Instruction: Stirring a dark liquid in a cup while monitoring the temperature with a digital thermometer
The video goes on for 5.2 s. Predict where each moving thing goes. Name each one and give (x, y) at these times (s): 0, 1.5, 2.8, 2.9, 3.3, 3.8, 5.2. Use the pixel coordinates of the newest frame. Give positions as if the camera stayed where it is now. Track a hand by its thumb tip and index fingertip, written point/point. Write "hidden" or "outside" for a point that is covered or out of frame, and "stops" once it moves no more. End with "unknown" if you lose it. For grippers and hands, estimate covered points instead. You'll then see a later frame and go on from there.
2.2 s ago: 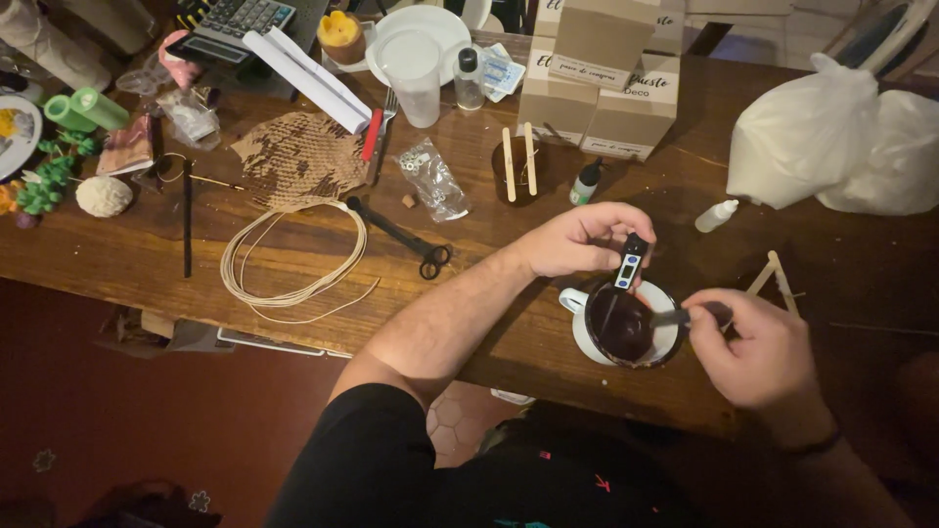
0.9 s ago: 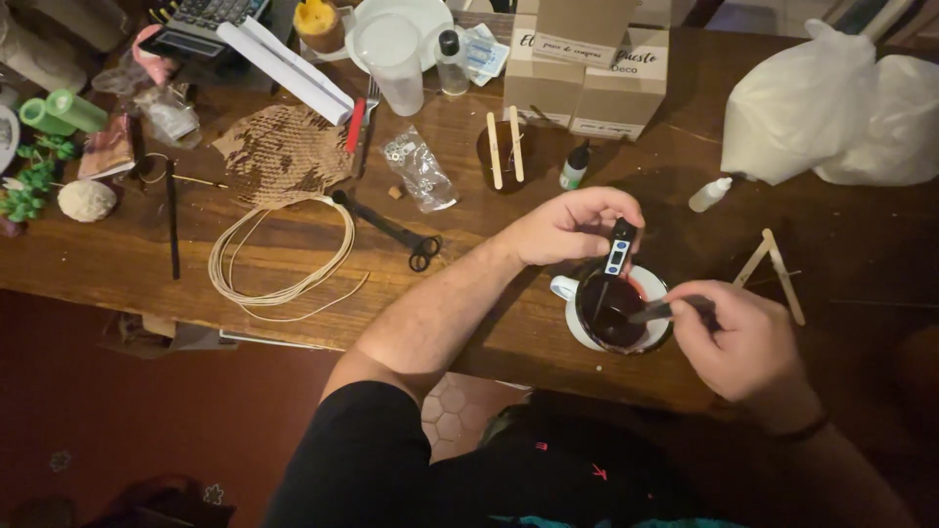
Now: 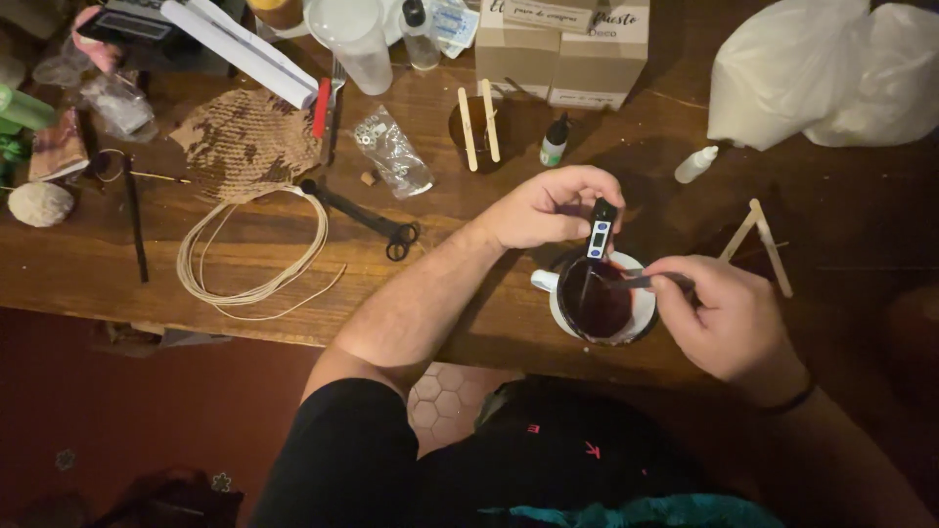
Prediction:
metal spoon: (646, 282) (646, 313) (658, 292) (658, 288) (642, 303) (639, 300) (635, 296)
right hand: (656, 280)/(648, 271) (656, 309)/(650, 305) (683, 284)/(670, 279) (679, 281)/(666, 277) (659, 302)/(643, 291) stops

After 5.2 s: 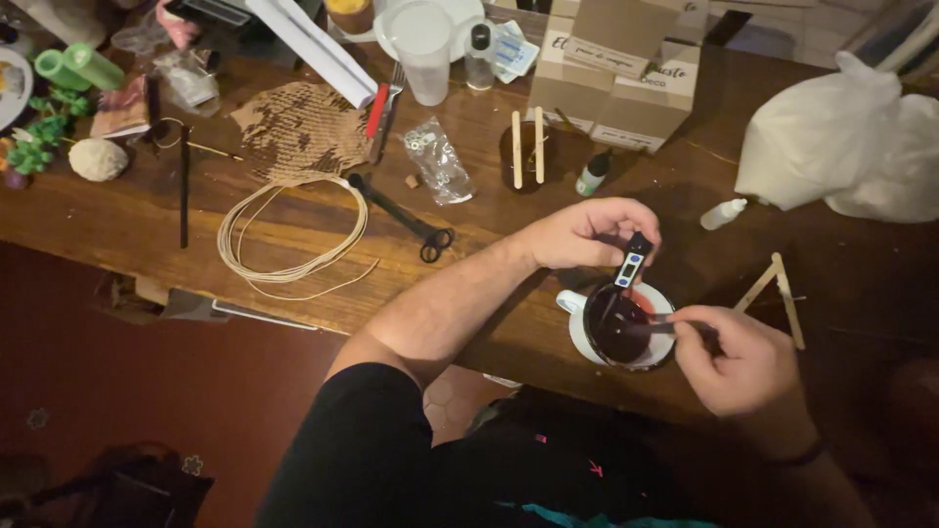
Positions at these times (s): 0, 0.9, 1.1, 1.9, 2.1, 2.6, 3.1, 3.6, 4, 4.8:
metal spoon: (663, 326) (665, 337) (673, 327) (663, 335) (677, 317) (664, 340) (676, 322) (672, 331) (667, 334) (681, 338)
right hand: (684, 327)/(672, 321) (680, 336)/(669, 328) (690, 326)/(679, 318) (679, 338)/(666, 327) (694, 322)/(688, 311) (671, 345)/(661, 332) (691, 322)/(687, 315) (686, 332)/(678, 323) (685, 335)/(672, 326) (694, 335)/(684, 331)

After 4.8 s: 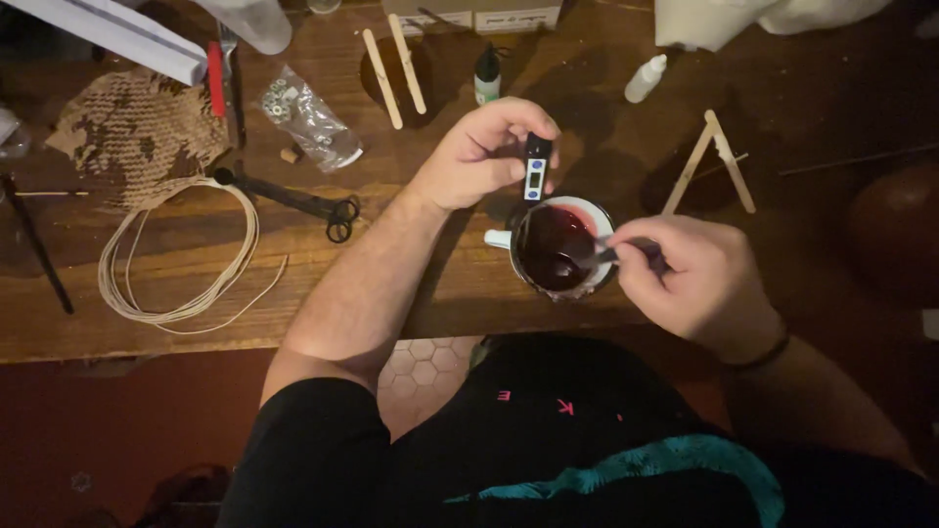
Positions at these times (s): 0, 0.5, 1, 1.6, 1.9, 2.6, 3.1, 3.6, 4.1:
digital probe thermometer: (534, 179) (534, 176) (532, 177) (532, 175) (535, 177) (533, 183) (536, 184) (533, 178) (527, 161)
metal spoon: (612, 254) (604, 254) (592, 252) (598, 254) (599, 236) (586, 249) (588, 246) (606, 238) (621, 235)
left hand: (528, 167)/(549, 136) (529, 166)/(550, 133) (529, 166)/(553, 125) (528, 166)/(554, 126) (532, 168)/(558, 127) (536, 174)/(551, 139) (532, 177)/(553, 141) (530, 166)/(551, 136) (520, 153)/(538, 108)
right hand: (625, 246)/(613, 244) (620, 248)/(606, 245) (604, 247)/(593, 240) (612, 248)/(602, 241) (610, 235)/(601, 230) (606, 251)/(591, 243) (613, 242)/(598, 236) (630, 231)/(614, 231) (643, 233)/(628, 223)

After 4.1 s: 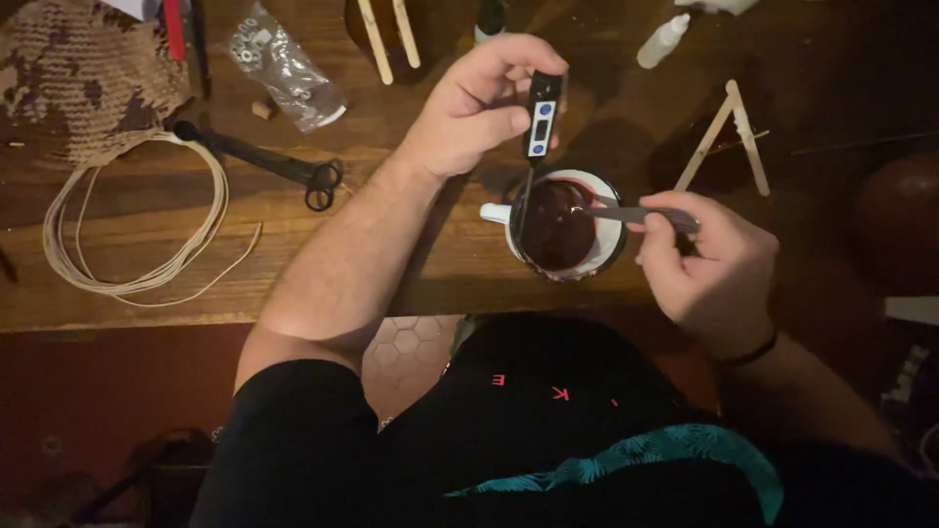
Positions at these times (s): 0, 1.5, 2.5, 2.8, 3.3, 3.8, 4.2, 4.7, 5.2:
digital probe thermometer: (540, 129) (540, 137) (542, 141) (540, 139) (544, 150) (544, 145) (547, 152) (549, 157) (535, 137)
metal spoon: (634, 216) (625, 237) (617, 231) (602, 241) (600, 240) (595, 223) (604, 214) (609, 230) (582, 238)
left hand: (533, 119)/(556, 68) (538, 123)/(556, 84) (536, 130)/(562, 80) (535, 132)/(563, 81) (540, 139)/(569, 95) (540, 135)/(568, 94) (544, 141)/(573, 97) (546, 146)/(578, 104) (533, 126)/(561, 83)
right hand: (658, 215)/(643, 203) (644, 239)/(640, 213) (646, 229)/(639, 211) (626, 245)/(616, 226) (623, 251)/(611, 220) (624, 227)/(607, 200) (636, 221)/(625, 187) (647, 234)/(649, 193) (612, 238)/(598, 226)

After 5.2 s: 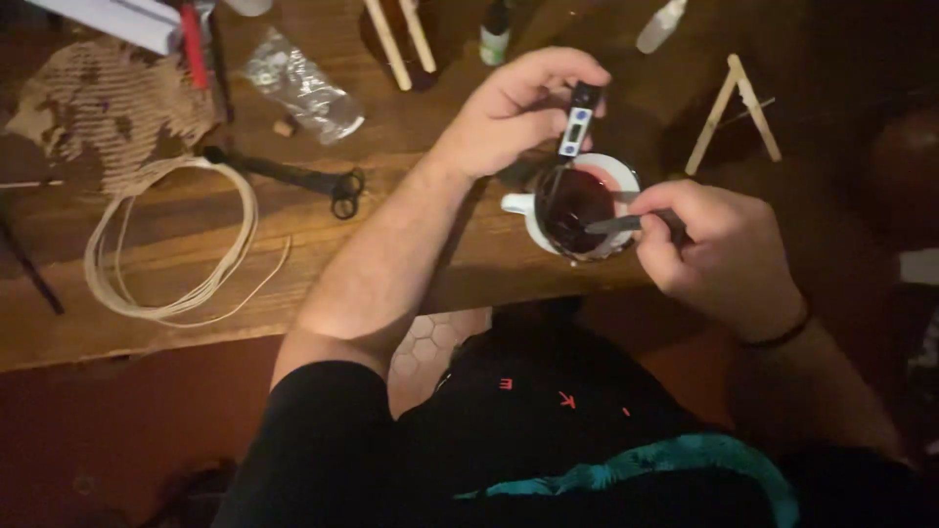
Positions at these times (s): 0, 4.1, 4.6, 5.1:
digital probe thermometer: (575, 131) (583, 130) (590, 143) (591, 138)
left hand: (573, 121)/(598, 79) (575, 118)/(605, 68) (586, 132)/(615, 92) (584, 130)/(610, 88)

